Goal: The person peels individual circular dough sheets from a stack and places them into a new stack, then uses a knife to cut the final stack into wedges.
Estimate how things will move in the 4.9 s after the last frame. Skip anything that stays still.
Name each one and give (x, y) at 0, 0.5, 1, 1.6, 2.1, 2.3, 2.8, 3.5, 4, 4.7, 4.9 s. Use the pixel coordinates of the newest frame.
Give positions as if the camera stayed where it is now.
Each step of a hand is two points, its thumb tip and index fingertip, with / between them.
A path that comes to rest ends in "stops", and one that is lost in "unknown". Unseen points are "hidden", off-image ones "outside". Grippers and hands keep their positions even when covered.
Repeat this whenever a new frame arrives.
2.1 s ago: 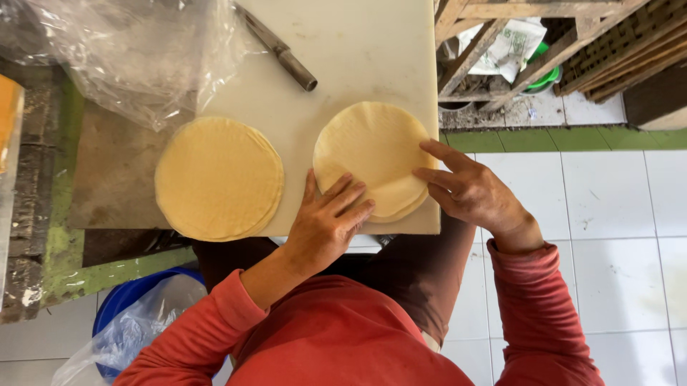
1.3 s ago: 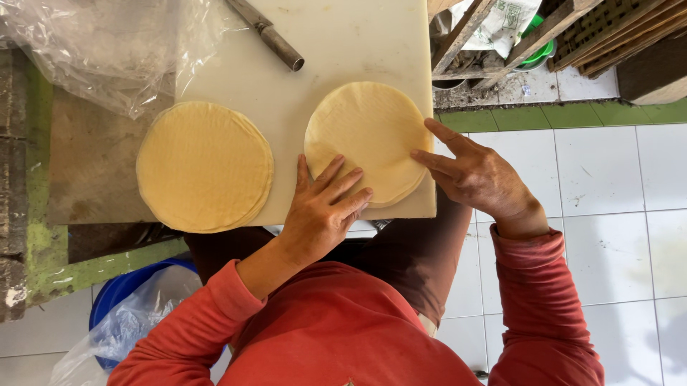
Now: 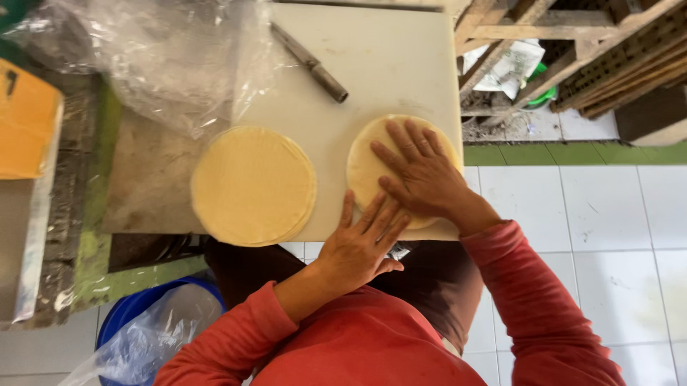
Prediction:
left hand: (403, 267)/(407, 215) (277, 241)/(266, 224) (276, 245)/(265, 229) (275, 239)/(258, 221) (261, 195)/(252, 174) (258, 195)/(254, 177) (261, 193)/(259, 183) (276, 201)/(267, 183) (281, 206)/(266, 183) (269, 199)/(261, 187) (263, 197)/(263, 192)
right hand: (383, 179)/(375, 140) (300, 173)/(301, 157) (292, 171)/(302, 155) (282, 169)/(286, 148) (270, 187)/(269, 164) (274, 200)/(268, 178) (274, 201)/(267, 193) (276, 190)/(272, 189) (278, 191)/(274, 188) (275, 197)/(273, 195) (280, 195)/(278, 193)

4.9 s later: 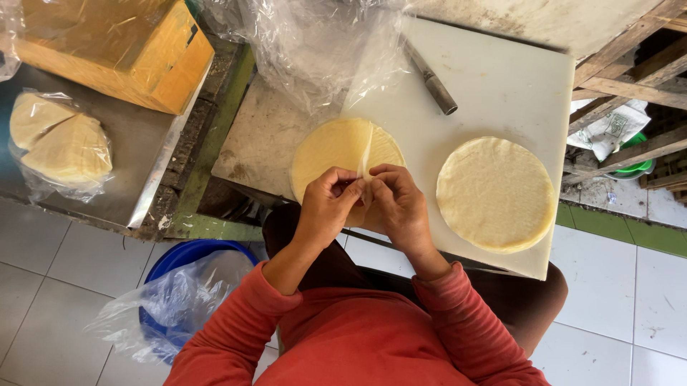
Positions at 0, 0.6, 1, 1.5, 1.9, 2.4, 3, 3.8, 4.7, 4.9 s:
round dough sheet: (351, 159) (353, 166) (346, 168) (335, 178) (342, 188) (335, 184) (297, 177) (184, 220) (435, 252) (449, 245)
round dough sheet: hidden (372, 177) (360, 167) (363, 178) (361, 187) (352, 183) (356, 172) (353, 175) (341, 166) (341, 166)
left hand: (363, 181)/(361, 178) (357, 181)/(359, 179) (343, 171)/(347, 160) (321, 165)/(334, 167) (318, 166)/(331, 163) (313, 157)/(331, 158) (239, 168)/(249, 165) (125, 201)/(132, 193) (418, 213)/(420, 209) (442, 218)/(443, 212)
right hand: (377, 184)/(373, 183) (380, 174)/(379, 174) (356, 182)/(357, 175) (372, 177)/(366, 174) (358, 164)/(356, 164) (348, 168)/(352, 163) (373, 147)/(369, 151) (389, 153)/(399, 155) (497, 254)/(456, 221) (499, 264)/(486, 243)

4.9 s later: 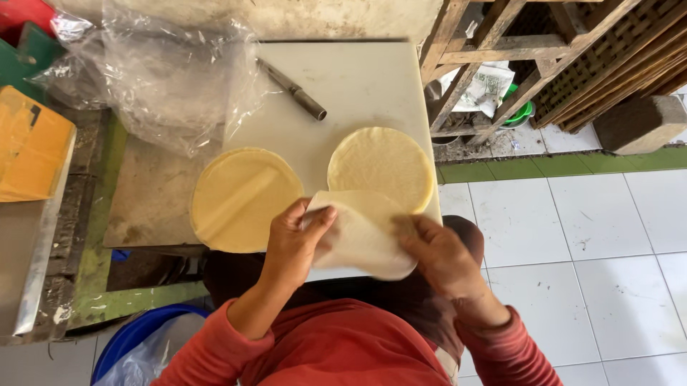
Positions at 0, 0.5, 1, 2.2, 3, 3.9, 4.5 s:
round dough sheet: (363, 233) (383, 178) (386, 180) (389, 175) (397, 169) stops
round dough sheet: (246, 199) (246, 199) (246, 199) (246, 199) (246, 199) (247, 194) (325, 208)
left hand: (331, 211)/(335, 206) (345, 164)/(339, 146) (348, 169)/(349, 151) (341, 174)/(344, 152) (389, 211)/(382, 175) (187, 253)/(175, 235) (271, 194)/(283, 177)
right hand: (400, 234)/(389, 219) (426, 165)/(430, 144) (430, 161)/(434, 139) (425, 166)/(436, 146) (399, 179)/(398, 151) (201, 227)/(194, 218) (336, 167)/(331, 159)

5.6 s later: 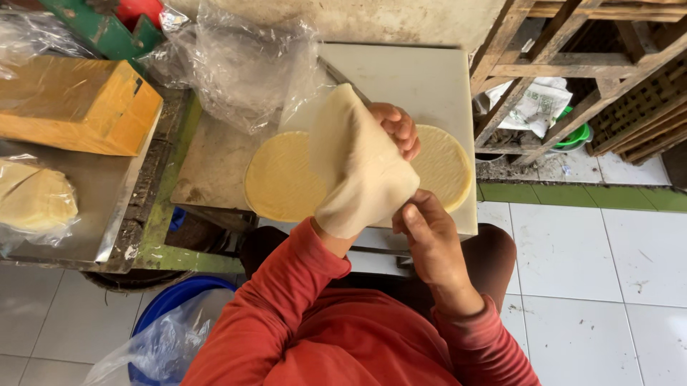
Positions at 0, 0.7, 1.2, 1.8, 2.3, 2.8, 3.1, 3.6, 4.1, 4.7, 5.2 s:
stack of round dough sheets: (287, 177) (287, 177) (287, 177) (287, 177) (287, 177) (287, 177) (287, 177) (290, 167) (300, 188) (309, 179) (307, 173)
round dough sheet: (360, 163) (413, 176) (409, 165) stops
left hand: (372, 109)/(386, 113) (364, 152)/(372, 133) (374, 161)/(377, 141) (379, 169)/(370, 138) (378, 174)/(370, 138) (387, 171)/(376, 147) (381, 177)/(372, 157) (248, 218)/(250, 211) (247, 206)/(270, 199) (287, 217)/(293, 211) (286, 204)/(290, 198)
right hand: (407, 206)/(397, 194) (469, 159)/(464, 155) (448, 145)/(447, 140) (449, 147)/(454, 136) (452, 151)/(457, 138) (437, 151)/(444, 125) (408, 173)/(409, 142) (271, 220)/(262, 199) (302, 217)/(285, 212) (281, 219)/(281, 200) (300, 193)/(300, 193)

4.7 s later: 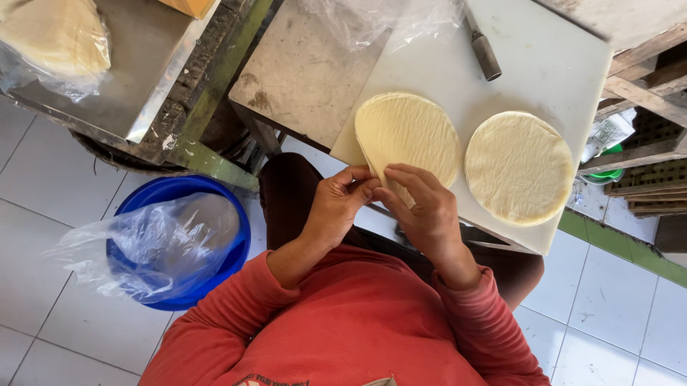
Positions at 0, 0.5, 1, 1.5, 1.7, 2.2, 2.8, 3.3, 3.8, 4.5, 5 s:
stack of round dough sheets: (408, 144) (415, 140) (413, 143) (408, 163) (412, 162) (398, 157) (444, 161) (403, 110) stops
round dough sheet: hidden hidden hidden (402, 142) (396, 149) (378, 142) (301, 168) (215, 137) (452, 202) (505, 218) (523, 206)
left hand: (374, 183)/(379, 176) (392, 174)/(395, 167) (402, 165)/(398, 164) (385, 160)/(392, 152) (378, 155)/(390, 152) (379, 138)/(390, 142) (231, 126)/(246, 123) (174, 100)/(185, 81) (462, 241)/(459, 206) (501, 195)/(495, 188) (547, 179)/(586, 152)
right hand: (380, 190)/(389, 168) (415, 169)/(411, 167) (422, 171)/(424, 166) (437, 169)/(421, 175) (445, 180)/(438, 166) (419, 160)/(409, 162) (540, 124)/(503, 118) (391, 165)/(391, 138) (551, 192)/(477, 145) (521, 239)/(516, 213) (429, 302)/(436, 286)

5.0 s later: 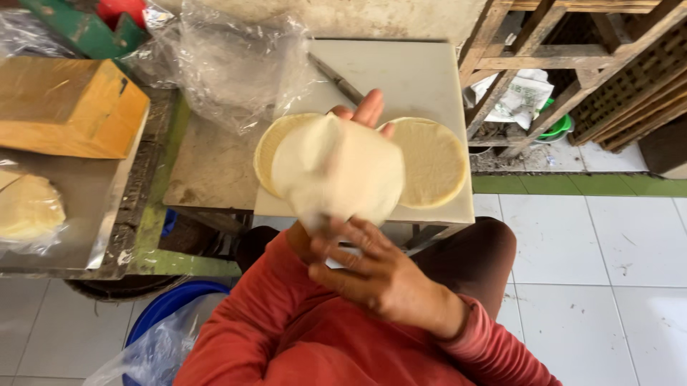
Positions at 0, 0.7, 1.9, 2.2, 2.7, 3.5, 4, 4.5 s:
round dough sheet: (338, 172) (372, 208) (422, 131) (415, 144) (415, 157) (413, 155) (409, 162) (409, 162)
left hand: (337, 147)/(351, 121) (394, 170)/(396, 138) (396, 121)/(390, 123) (396, 170)/(407, 162) (400, 200)/(409, 183) (410, 206)/(415, 192) (417, 218)/(416, 192) (261, 174)/(243, 156)
right hand: (349, 282)/(331, 261) (377, 238)/(413, 207) (485, 108)/(475, 109) (455, 160)/(454, 159) (457, 180)/(454, 167) (460, 177)/(454, 164) (426, 187)/(425, 152) (301, 202)/(298, 178)

